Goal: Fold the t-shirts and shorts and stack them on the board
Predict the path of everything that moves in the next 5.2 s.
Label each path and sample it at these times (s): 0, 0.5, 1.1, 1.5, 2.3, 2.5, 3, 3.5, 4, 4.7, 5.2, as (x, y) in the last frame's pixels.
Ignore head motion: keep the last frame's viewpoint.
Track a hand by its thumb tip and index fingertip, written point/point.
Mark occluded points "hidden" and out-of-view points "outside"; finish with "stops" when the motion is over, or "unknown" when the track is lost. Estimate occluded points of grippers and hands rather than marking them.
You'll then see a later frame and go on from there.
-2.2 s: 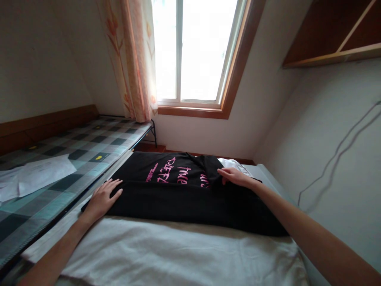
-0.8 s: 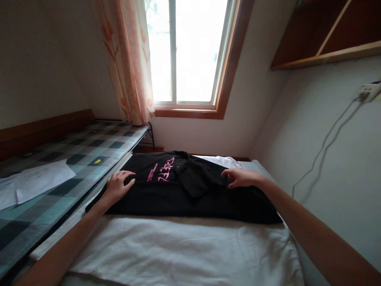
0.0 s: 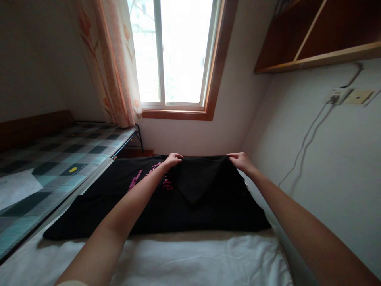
left hand: (183, 161)/(184, 158) (183, 159)/(184, 155) (183, 156)/(184, 152) (183, 157)/(183, 153) (176, 159)/(178, 156) (166, 159)/(168, 158) (135, 159)/(138, 158) (108, 165)/(115, 165) (89, 183)/(95, 183) (80, 198)/(90, 195) (86, 196)/(102, 189)
right hand: (226, 157)/(223, 159) (224, 152)/(217, 156) (219, 154)/(217, 150) (219, 152)/(218, 151) (222, 157)/(221, 156) (223, 157)/(221, 156) (226, 159)/(223, 159) (234, 168)/(231, 166) (246, 182)/(237, 180) (244, 192)/(239, 191) (245, 195)/(238, 193)

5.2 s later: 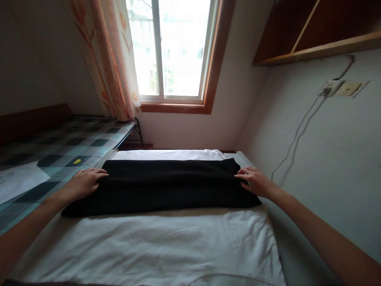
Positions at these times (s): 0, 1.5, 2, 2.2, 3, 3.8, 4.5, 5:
left hand: (95, 182)/(109, 176) (195, 181)/(194, 179) (193, 181)/(198, 181) (193, 182)/(199, 182) (195, 185)/(199, 182) (195, 185)/(199, 182) (185, 174)/(183, 164) (185, 174)/(183, 164)
right hand: (241, 180)/(234, 178) (234, 175)/(231, 175) (238, 177)/(233, 175) (239, 178)/(234, 177) (237, 185)/(241, 184) (238, 181)/(234, 180) (207, 176)/(205, 169) (209, 171)/(210, 163)

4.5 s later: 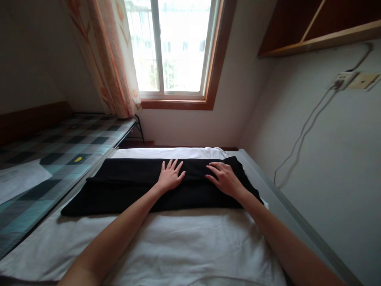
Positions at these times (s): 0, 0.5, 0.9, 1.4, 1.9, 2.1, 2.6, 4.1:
left hand: (185, 173)/(184, 163) (185, 173)/(183, 162) (185, 173)/(183, 162) (185, 172)/(181, 160) (136, 169)/(127, 160) (115, 174)/(106, 168) (99, 178)/(93, 180) unknown
right hand: (207, 175)/(206, 167) (209, 170)/(210, 161) (218, 167)/(218, 161) (209, 172)/(209, 164) stops

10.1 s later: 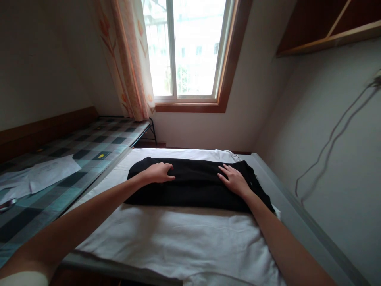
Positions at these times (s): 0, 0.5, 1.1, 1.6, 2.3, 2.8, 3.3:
black t-shirt with pink lettering: (192, 184) (192, 183) (192, 183) (189, 182) (184, 181) stops
left hand: (174, 179)/(172, 171) (151, 165)/(150, 163) (161, 168)/(169, 163) (124, 153)/(127, 152) (113, 180)/(108, 182) (110, 171)/(105, 173) (117, 175)/(113, 177)

